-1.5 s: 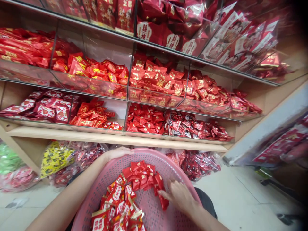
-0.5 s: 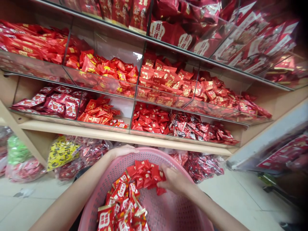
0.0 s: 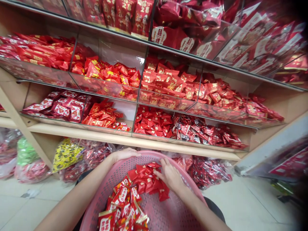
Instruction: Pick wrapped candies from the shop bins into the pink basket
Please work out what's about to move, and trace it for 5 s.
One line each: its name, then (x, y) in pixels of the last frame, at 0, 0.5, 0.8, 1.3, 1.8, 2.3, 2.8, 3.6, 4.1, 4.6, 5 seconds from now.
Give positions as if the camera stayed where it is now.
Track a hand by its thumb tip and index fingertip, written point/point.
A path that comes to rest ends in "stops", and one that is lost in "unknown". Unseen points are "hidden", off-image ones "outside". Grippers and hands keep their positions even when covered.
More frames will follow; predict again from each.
pink plastic basket: (145, 203) (147, 204) (146, 204) (147, 200) (148, 199) (148, 203) (147, 203) (144, 198) (147, 192) (143, 195) (146, 196)
red wrapped candy: hidden hidden hidden hidden hidden (159, 128) (169, 135) (143, 166) hidden hidden hidden
right hand: (158, 171)/(159, 164) (165, 193)/(167, 183) (165, 192)/(166, 186) (168, 177)/(169, 175) (152, 134)/(155, 127) (157, 134)/(157, 126) (166, 140)/(165, 134) (146, 170)/(143, 164) (160, 129)/(161, 128) (154, 128)/(164, 124) (156, 128)/(164, 124)

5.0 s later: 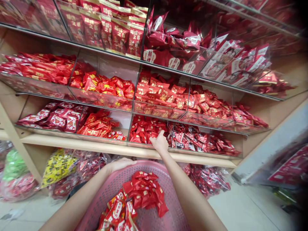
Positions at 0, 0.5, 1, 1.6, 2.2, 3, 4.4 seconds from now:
pink plastic basket: (141, 210) (142, 215) (142, 225) (142, 226) (142, 228) (142, 219) (142, 228)
red wrapped candy: hidden (164, 135) (147, 198) (139, 206) (142, 220) (136, 215) (136, 215)
right hand: (152, 137)/(159, 133) (160, 137)/(167, 132) (151, 208)/(145, 185) (142, 215)/(142, 190) (152, 229)/(150, 229) (148, 165)/(147, 166) (149, 202)/(149, 189)

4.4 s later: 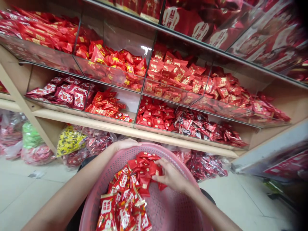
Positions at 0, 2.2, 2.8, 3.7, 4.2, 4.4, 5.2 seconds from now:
pink plastic basket: (145, 196) (147, 189) (146, 191) (145, 187) (143, 183) (143, 184) (145, 188)
red wrapped candy: hidden (156, 116) (149, 173) (146, 173) stops
right hand: (153, 176)/(153, 166) (149, 119)/(154, 117) (156, 178)/(154, 170) (154, 149)/(153, 147) (164, 123)/(165, 125) (161, 124)/(164, 127) (168, 120)/(171, 120)

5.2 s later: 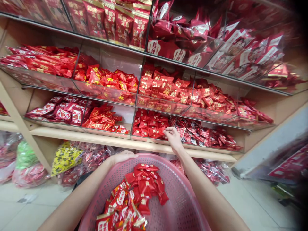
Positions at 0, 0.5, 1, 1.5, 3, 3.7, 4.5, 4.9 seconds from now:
pink plastic basket: (144, 204) (143, 207) (146, 209) (146, 211) (145, 207) stops
red wrapped candy: (164, 132) (161, 152) (151, 178) (139, 188) (135, 188) stops
red wrapped candy: hidden hidden hidden hidden hidden hidden (152, 175) (148, 184)
right hand: (163, 130)/(166, 130) (168, 153)/(172, 151) (155, 178)/(158, 174) (145, 185)/(146, 183) unknown

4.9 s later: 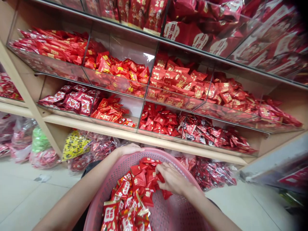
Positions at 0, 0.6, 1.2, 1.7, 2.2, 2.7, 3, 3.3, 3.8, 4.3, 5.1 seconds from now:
red wrapped candy: hidden hidden (161, 128) (161, 144) (150, 148) (151, 150) (151, 153) (150, 153) (172, 158) (171, 177) (166, 172)
left hand: (145, 150)/(142, 155) (144, 150)/(143, 155) (145, 150)/(144, 153) (145, 149)/(149, 147) (145, 153)/(144, 155) (145, 155)/(139, 155) (144, 157)/(140, 157) (143, 158)/(141, 158) (146, 149)/(150, 150) stops
right hand: (160, 182)/(159, 176) (158, 166)/(156, 161) (160, 129)/(158, 131) (171, 143)/(170, 146) (155, 153)/(157, 156) (158, 155)/(158, 157) (159, 157)/(159, 160) (157, 154)/(156, 155) (179, 160)/(178, 161) (178, 179)/(180, 182) (170, 173)/(173, 181)

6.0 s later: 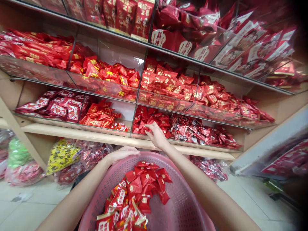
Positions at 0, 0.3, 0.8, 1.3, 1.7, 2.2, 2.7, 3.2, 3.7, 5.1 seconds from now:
pink plastic basket: (145, 203) (145, 203) (146, 204) (146, 205) (146, 204) (146, 204) (146, 210) (147, 211) (145, 208) (145, 207)
red wrapped candy: hidden hidden (160, 131) (160, 162) (145, 160) (144, 160) (156, 160) (177, 186) (165, 168) (158, 166)
left hand: (139, 153)/(140, 156) (139, 153)/(141, 156) (140, 154)/(142, 156) (141, 154)/(143, 157) (140, 164)/(139, 164) (139, 165)/(136, 165) (140, 161)/(142, 160) (142, 157)/(144, 158) stops
right hand: (148, 132)/(145, 126) (144, 131)/(141, 129) (162, 131)/(160, 131) (166, 157)/(167, 160) (151, 155)/(152, 157) (150, 153)/(148, 155) (163, 155)/(161, 159) (182, 181)/(184, 187) (173, 167)/(173, 166) (167, 182)/(164, 177)

